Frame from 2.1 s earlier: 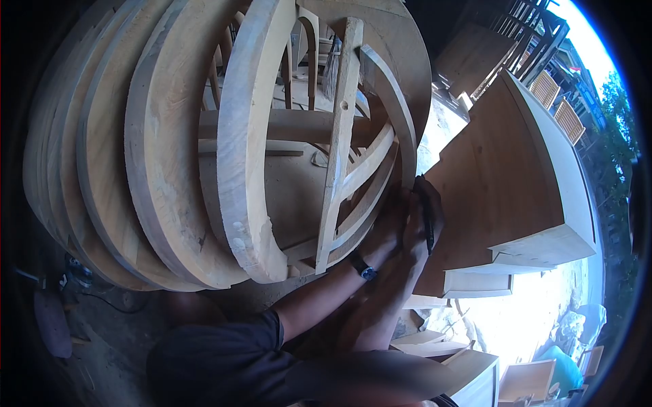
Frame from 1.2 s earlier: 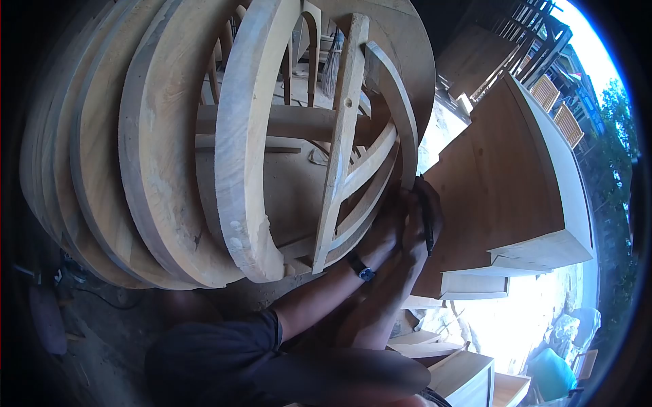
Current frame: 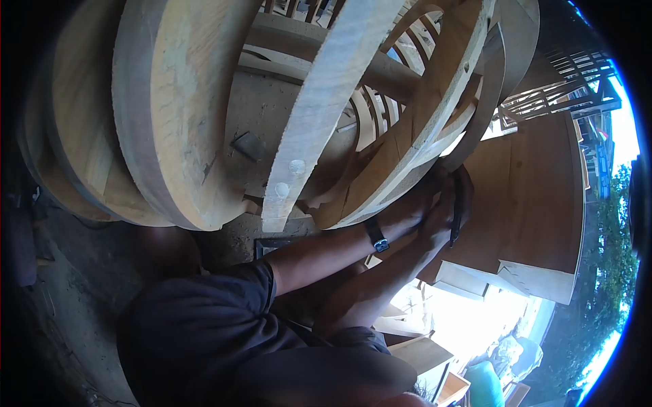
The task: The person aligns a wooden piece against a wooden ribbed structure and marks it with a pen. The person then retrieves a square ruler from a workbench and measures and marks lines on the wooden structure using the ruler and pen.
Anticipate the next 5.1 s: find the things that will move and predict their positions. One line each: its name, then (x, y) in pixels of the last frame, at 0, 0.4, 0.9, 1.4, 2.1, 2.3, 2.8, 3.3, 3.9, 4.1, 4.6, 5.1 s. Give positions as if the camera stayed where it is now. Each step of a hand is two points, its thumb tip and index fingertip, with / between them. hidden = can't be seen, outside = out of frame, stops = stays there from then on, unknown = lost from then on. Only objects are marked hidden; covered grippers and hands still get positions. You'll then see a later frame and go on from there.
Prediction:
curved wooden slat: (490, 97) (484, 99) (474, 94) (473, 96) (472, 94) stops
left hand: (443, 175)/(447, 172) (441, 176)/(447, 167) (439, 180)/(444, 174) (439, 177)/(445, 173) (439, 178)/(443, 173) (440, 178)/(443, 176) (432, 173)/(439, 172) (432, 182)/(436, 172) (428, 173)/(437, 171) stops

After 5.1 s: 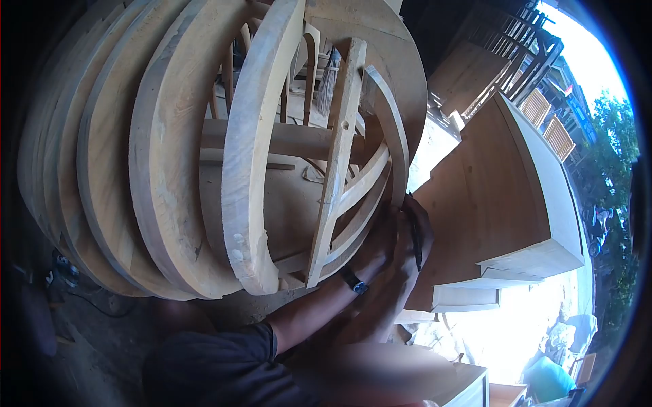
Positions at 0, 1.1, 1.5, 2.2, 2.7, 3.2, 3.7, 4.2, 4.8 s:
left hand: (390, 215)/(396, 207) (393, 218)/(396, 207) (399, 223)/(401, 211) (392, 215)/(400, 210) (397, 216)/(401, 210) (381, 214)/(382, 203) (381, 209)/(391, 202) stops

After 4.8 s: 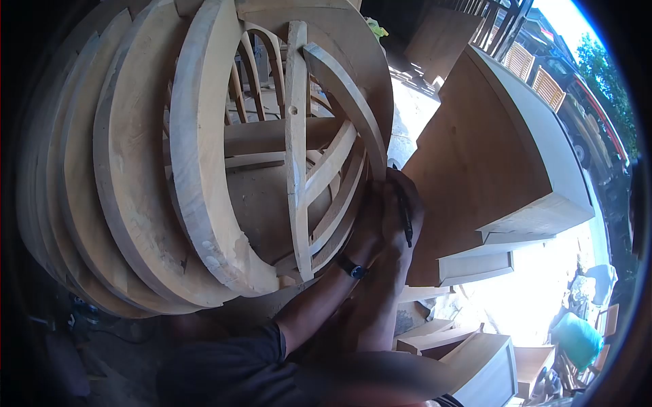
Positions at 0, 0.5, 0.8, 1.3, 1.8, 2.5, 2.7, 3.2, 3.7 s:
curved wooden slat: (359, 104) (348, 111) (343, 105) (351, 105) (362, 101) (370, 100) (367, 100) (362, 99) (360, 101)
black pen: (404, 213) (415, 215) (405, 213) (400, 210) (402, 198) (398, 197) (397, 198) stops
right hand: (392, 185)/(393, 169) (406, 185)/(408, 168) (384, 179)/(389, 160) (378, 178)/(383, 159) (379, 172)/(381, 156) (378, 169)/(382, 155) (380, 171)/(384, 155) (385, 170)/(389, 151) (389, 173)/(391, 153)

